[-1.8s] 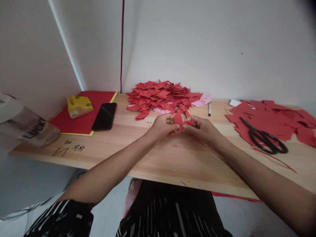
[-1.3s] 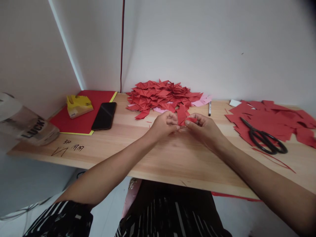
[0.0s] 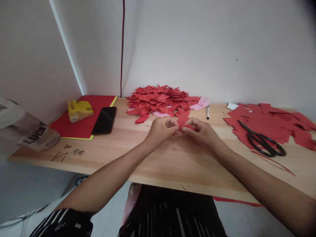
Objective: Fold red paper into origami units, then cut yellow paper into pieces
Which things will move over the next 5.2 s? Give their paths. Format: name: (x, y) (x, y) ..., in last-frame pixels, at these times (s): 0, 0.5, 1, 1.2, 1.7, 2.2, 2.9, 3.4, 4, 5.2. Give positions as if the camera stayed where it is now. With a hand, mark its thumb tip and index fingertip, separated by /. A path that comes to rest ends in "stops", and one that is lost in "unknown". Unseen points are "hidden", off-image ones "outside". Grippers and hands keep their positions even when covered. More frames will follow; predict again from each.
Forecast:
red folded origami paper: (183, 120) (185, 124) (187, 122) (187, 122) (187, 122) (188, 121) (184, 122) (184, 123) (187, 125) (188, 128)
left hand: (177, 129)/(178, 127) (179, 131)/(177, 129) (180, 130)/(181, 127) (180, 129)/(182, 128) (180, 129)/(180, 131) (180, 130)/(180, 125) (180, 130)/(178, 133) (182, 131)/(179, 134) (182, 134)/(181, 136) (178, 135)/(180, 139)
right hand: (181, 128)/(185, 129) (182, 127)/(182, 129) (185, 123)/(186, 127) (183, 124)/(188, 129) (183, 125)/(183, 126) (186, 123)/(188, 126) (182, 127)/(183, 128) (182, 129)/(182, 132) unknown

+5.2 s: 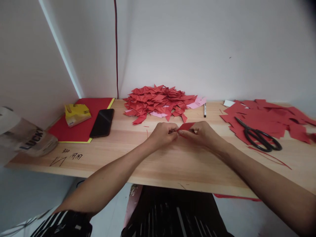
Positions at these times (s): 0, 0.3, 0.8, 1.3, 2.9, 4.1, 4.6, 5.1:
red folded origami paper: (185, 127) (184, 129) (186, 135) (179, 134) (179, 142) stops
left hand: (176, 135)/(177, 139) (172, 123)/(179, 123) (177, 127)/(185, 124) (179, 124)/(174, 132) (188, 132)/(176, 138) (187, 132)/(175, 138) (182, 129)/(174, 136) (182, 129)/(175, 136)
right hand: (179, 132)/(185, 138) (182, 128)/(182, 130) (185, 126)/(187, 135) (182, 125)/(183, 138) unknown

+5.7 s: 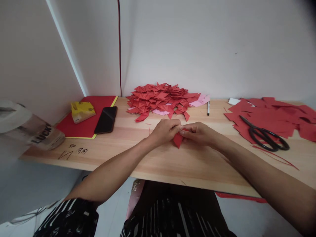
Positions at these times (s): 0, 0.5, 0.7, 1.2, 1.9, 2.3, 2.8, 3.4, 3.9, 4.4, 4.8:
red folded origami paper: (178, 138) (180, 138) (179, 138) (180, 139) (182, 133) (180, 132) (182, 120) (184, 127) (185, 131) stops
left hand: (182, 126)/(176, 133) (183, 126)/(175, 133) (183, 127)/(176, 133) (184, 127)/(176, 133) (183, 123)/(173, 132) (184, 125)/(178, 132) (184, 126)/(181, 128) (186, 133)/(180, 135) (181, 137)/(177, 140) (180, 131)/(180, 134) (178, 128)/(180, 132)
right hand: (178, 133)/(182, 139) (180, 134)/(183, 138) (180, 133)/(185, 140) (180, 135)/(183, 138) (185, 124)/(182, 124) (183, 128)/(179, 128) (181, 125)/(183, 124) (183, 130)/(186, 130) (186, 133)/(185, 135) stops

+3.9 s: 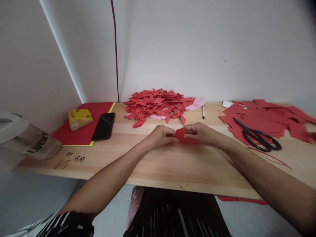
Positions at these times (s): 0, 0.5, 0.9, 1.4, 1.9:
left hand: (178, 142)/(174, 144) (177, 136)/(178, 139) (175, 133)/(177, 137) (172, 133)/(176, 136) (175, 131)/(177, 133)

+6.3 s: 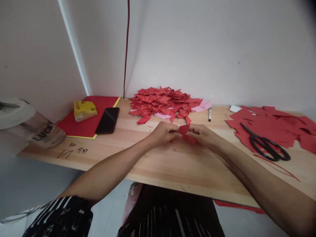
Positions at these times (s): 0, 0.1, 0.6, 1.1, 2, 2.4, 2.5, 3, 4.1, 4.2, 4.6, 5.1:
red folded origami paper: (186, 133) (184, 127) (180, 123) (180, 124) (182, 125) (182, 127) (182, 127) (184, 126) (185, 124) (186, 124) stops
left hand: (182, 136)/(177, 140) (184, 134)/(178, 138) (185, 130)/(179, 133) (183, 128)/(179, 135) (184, 131)/(179, 136) (180, 127)/(181, 126) (179, 127)/(181, 126) (183, 126)/(182, 125) (181, 123)/(184, 121) (182, 123)/(184, 122) (183, 124)/(185, 122) (185, 124)/(186, 122)
right hand: (182, 135)/(185, 137) (183, 128)/(185, 134) (183, 126)/(185, 128) (183, 126)/(185, 129) (184, 127)/(186, 128) (184, 127)/(185, 128) (184, 127)/(184, 128) (188, 125)/(187, 125) (191, 124)/(189, 123) stops

